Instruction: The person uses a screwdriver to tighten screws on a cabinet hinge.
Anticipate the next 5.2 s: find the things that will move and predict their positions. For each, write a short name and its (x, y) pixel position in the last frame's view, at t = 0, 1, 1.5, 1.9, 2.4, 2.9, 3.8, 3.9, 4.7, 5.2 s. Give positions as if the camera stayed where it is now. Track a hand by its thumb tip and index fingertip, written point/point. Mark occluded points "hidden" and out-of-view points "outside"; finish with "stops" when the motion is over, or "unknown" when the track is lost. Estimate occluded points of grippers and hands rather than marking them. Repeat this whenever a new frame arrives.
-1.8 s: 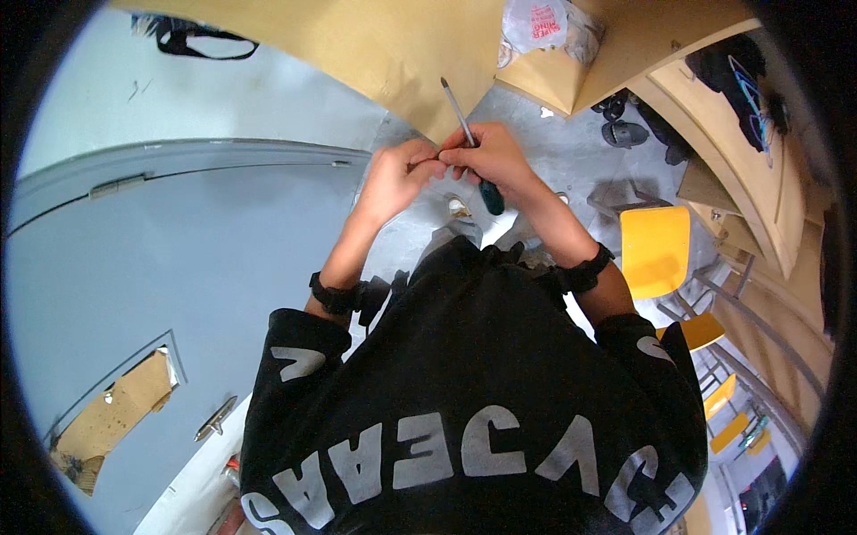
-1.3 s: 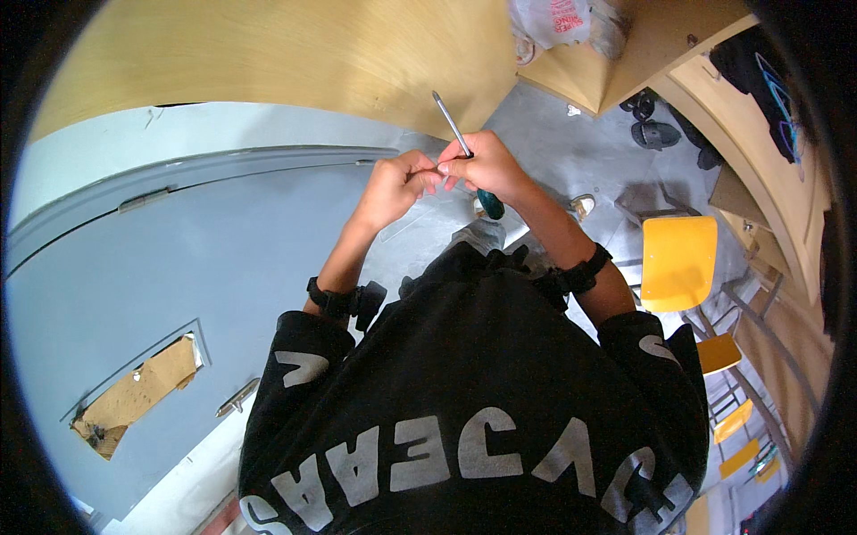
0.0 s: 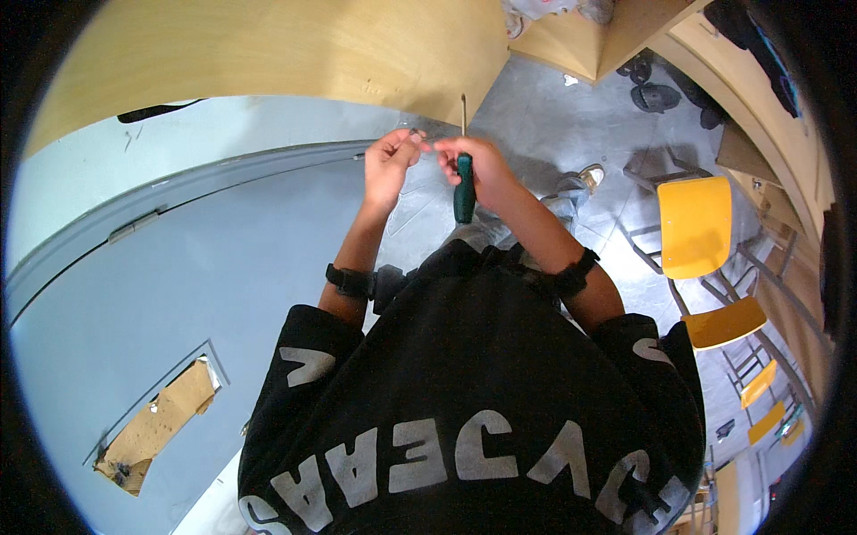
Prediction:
green-handled screwdriver: (465, 160) (433, 163) (433, 160) (430, 149) (425, 139) (396, 120) (358, 99) (372, 95) (379, 92) (379, 94)
small dark metal catch with screw: (416, 135) (381, 112) (385, 113) (385, 108) (379, 102) (316, 67) stops
left hand: (418, 137)/(424, 138) (384, 119)/(389, 113) (382, 118)/(388, 115) (375, 108)/(384, 111) (370, 102)/(382, 109) (338, 105)/(359, 110) (219, 398)/(223, 372) (267, 175)/(274, 175) (379, 92)/(389, 95) (379, 88)/(392, 97)
right hand: (447, 148)/(441, 152) (434, 178)/(426, 143) (433, 166)/(422, 146) (431, 164)/(423, 130) (430, 153)/(419, 124) (397, 131)/(388, 106) (375, 95)/(371, 94) (387, 90)/(376, 94) (406, 110)/(406, 104) (396, 113)/(401, 106)

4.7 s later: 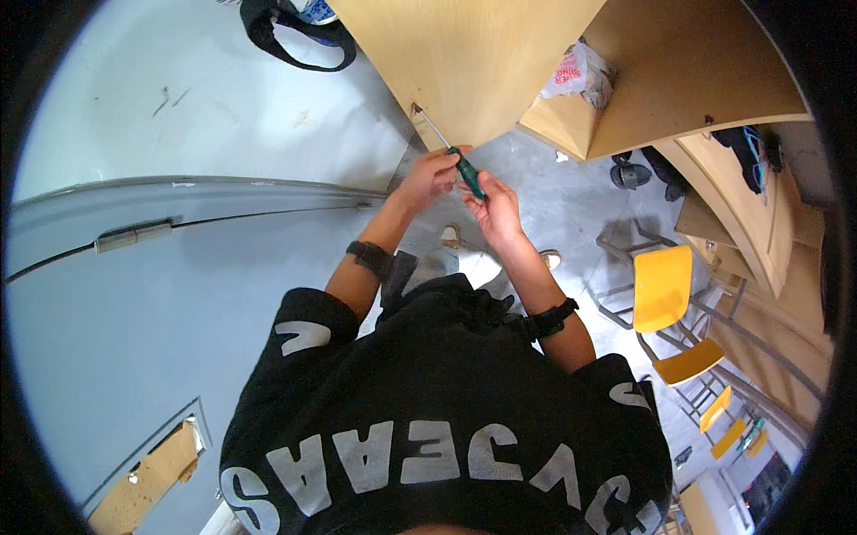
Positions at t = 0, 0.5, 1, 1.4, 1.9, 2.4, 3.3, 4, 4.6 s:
left hand: (459, 153)/(465, 159) (455, 149)/(461, 160) (451, 151)/(453, 164) (418, 128)/(435, 130) (406, 108)/(410, 110) (417, 102)/(409, 113) (407, 101)/(414, 103) (401, 99)/(409, 104) (400, 97)/(408, 103)
right hand: (477, 178)/(473, 171) (472, 179)/(470, 172) (478, 178)/(468, 177) (470, 180)/(464, 176) (472, 177)/(463, 174) (473, 172)/(464, 171) (477, 169)/(468, 169) (468, 171)/(469, 163) (456, 174)/(465, 162)

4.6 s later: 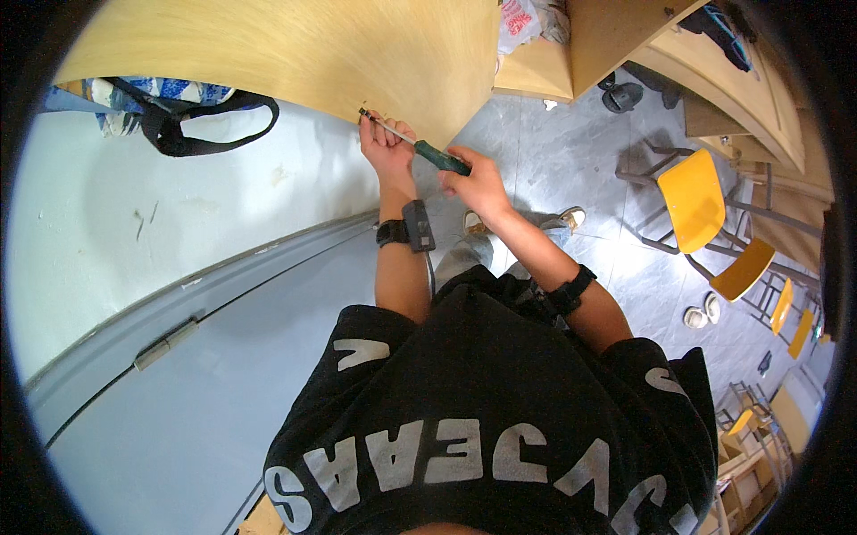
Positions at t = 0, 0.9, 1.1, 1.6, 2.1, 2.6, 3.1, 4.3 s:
small dark metal catch with screw: (364, 112) (361, 113) (359, 114) (359, 113) (348, 113) (347, 114) (349, 114) (354, 121)
left hand: (361, 115)/(371, 118) (359, 115)/(370, 118) (356, 116)/(368, 118) (352, 113)/(366, 114) (339, 116)/(357, 112) (338, 116)/(356, 114) (339, 117)/(356, 113) (351, 128)/(392, 119)
right hand: (444, 169)/(450, 152) (439, 163)/(441, 164) (449, 152)/(443, 164) (433, 167)/(436, 170) (428, 162)/(436, 140) (433, 147)/(425, 155) (430, 150)/(433, 144) (444, 151)/(441, 168)

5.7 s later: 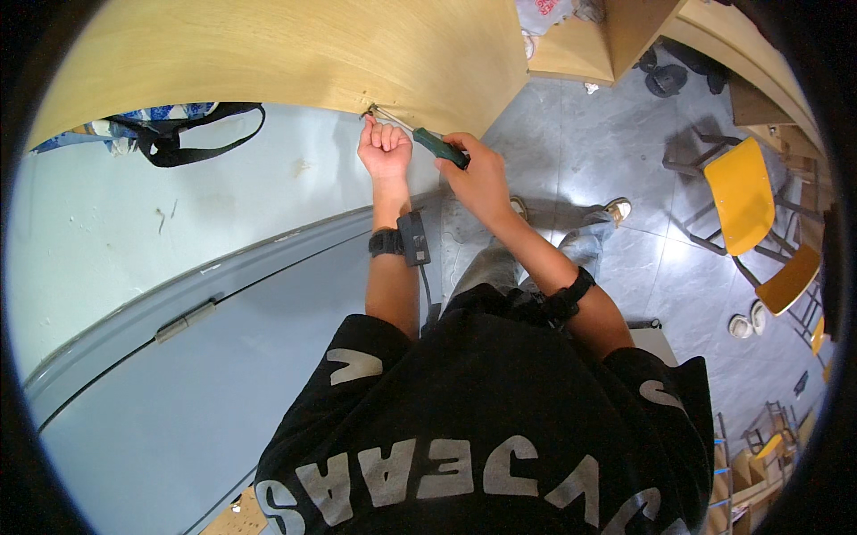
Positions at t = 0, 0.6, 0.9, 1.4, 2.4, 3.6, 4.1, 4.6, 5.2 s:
left hand: (366, 117)/(368, 115) (371, 102)/(385, 108) (370, 101)/(385, 103) (364, 103)/(380, 105) (364, 108)/(370, 102) (364, 101)/(371, 102) (364, 99)/(370, 101) (364, 99)/(370, 102) (367, 100)/(376, 98)
right hand: (443, 159)/(450, 140) (446, 156)/(453, 137) (446, 155)/(452, 138) (447, 155)/(453, 137) (452, 155)/(460, 133) (456, 144)/(462, 137) (458, 151)/(463, 136) (443, 151)/(446, 141) (432, 134)/(429, 139)

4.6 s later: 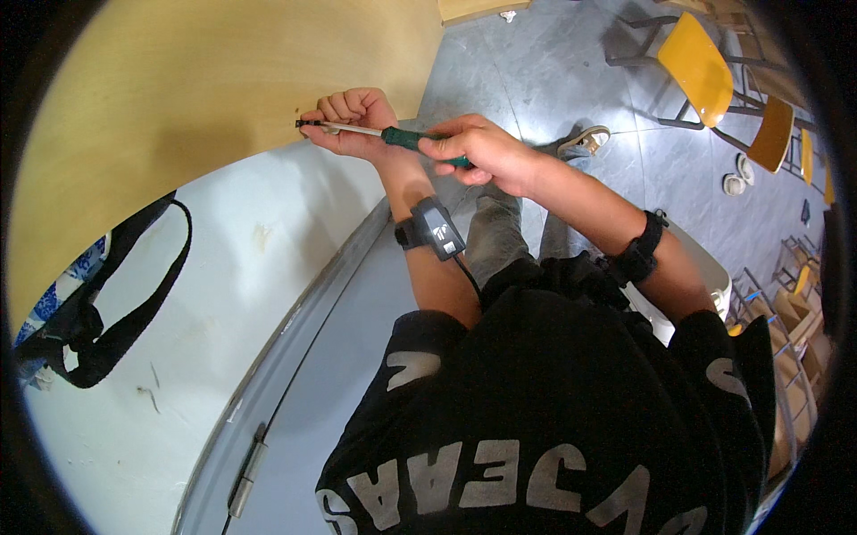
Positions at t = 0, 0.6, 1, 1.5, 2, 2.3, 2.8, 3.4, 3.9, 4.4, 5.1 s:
green-handled screwdriver: (391, 135) (390, 133) (392, 127) (393, 131) (394, 132) (393, 126) (396, 129) (394, 129) (386, 128) (386, 126) (547, 118)
light wooden cabinet door: (194, 87) (194, 87) (194, 87) (194, 87) (194, 87) (194, 87) (194, 87) (194, 87) (194, 87) (194, 87) (149, 98)
small dark metal catch with screw: (304, 123) (310, 116) (311, 113) (308, 123) (310, 124) (308, 124) (308, 124) (307, 123) (294, 125) (294, 124) (334, 127)
left hand: (298, 126)/(307, 126) (303, 125)/(313, 118) (306, 122)/(315, 118) (305, 127)/(308, 123) (305, 131)/(307, 123) (303, 130)/(306, 124) (303, 130)/(307, 128) (302, 130)/(303, 127) (289, 128)/(299, 119) (288, 129)/(298, 123) (341, 132)/(329, 140)
right hand: (428, 147)/(421, 133) (407, 132)/(402, 139) (412, 134)/(410, 134) (418, 146)/(407, 123) (416, 148)/(406, 123) (417, 139)/(404, 117) (411, 128)/(405, 126) (412, 123)/(410, 147) (398, 129)/(410, 152) (398, 124)/(410, 147) (570, 115)/(554, 133)

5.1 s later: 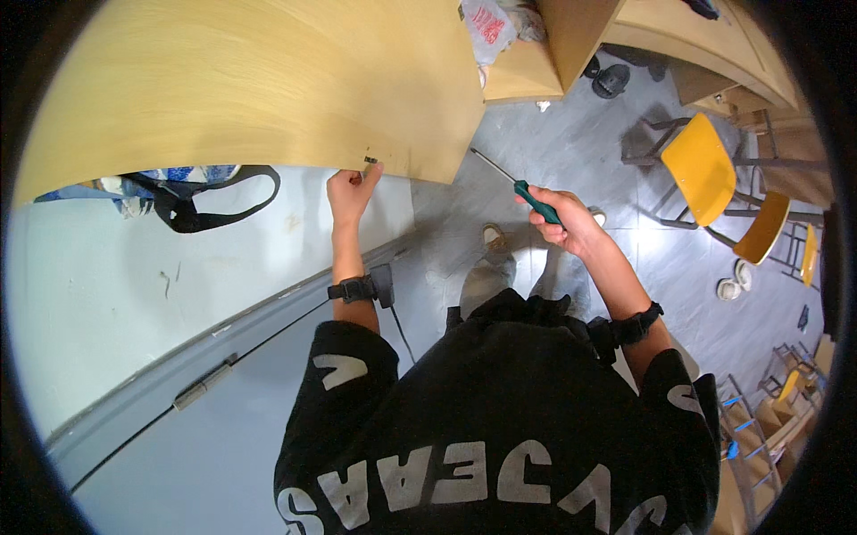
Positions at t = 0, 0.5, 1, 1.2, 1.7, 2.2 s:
green-handled screwdriver: (520, 186) (667, 160) (729, 136) (739, 120) (740, 87) (730, 73)
light wooden cabinet door: (254, 87) (308, 11) outside outside outside outside
small dark metal catch with screw: (371, 160) (484, 166) hidden hidden hidden hidden
left hand: (374, 166)/(364, 169) (487, 164)/(481, 153) (618, 64)/(594, 74) (612, 25)/(592, 36) (595, 2)/(579, 13) (596, 4)/(584, 18)
right hand: (536, 186)/(524, 199) (680, 167)/(664, 172) (738, 146)/(725, 146) (747, 129)/(736, 130) (749, 94)/(739, 95) (737, 79)/(730, 82)

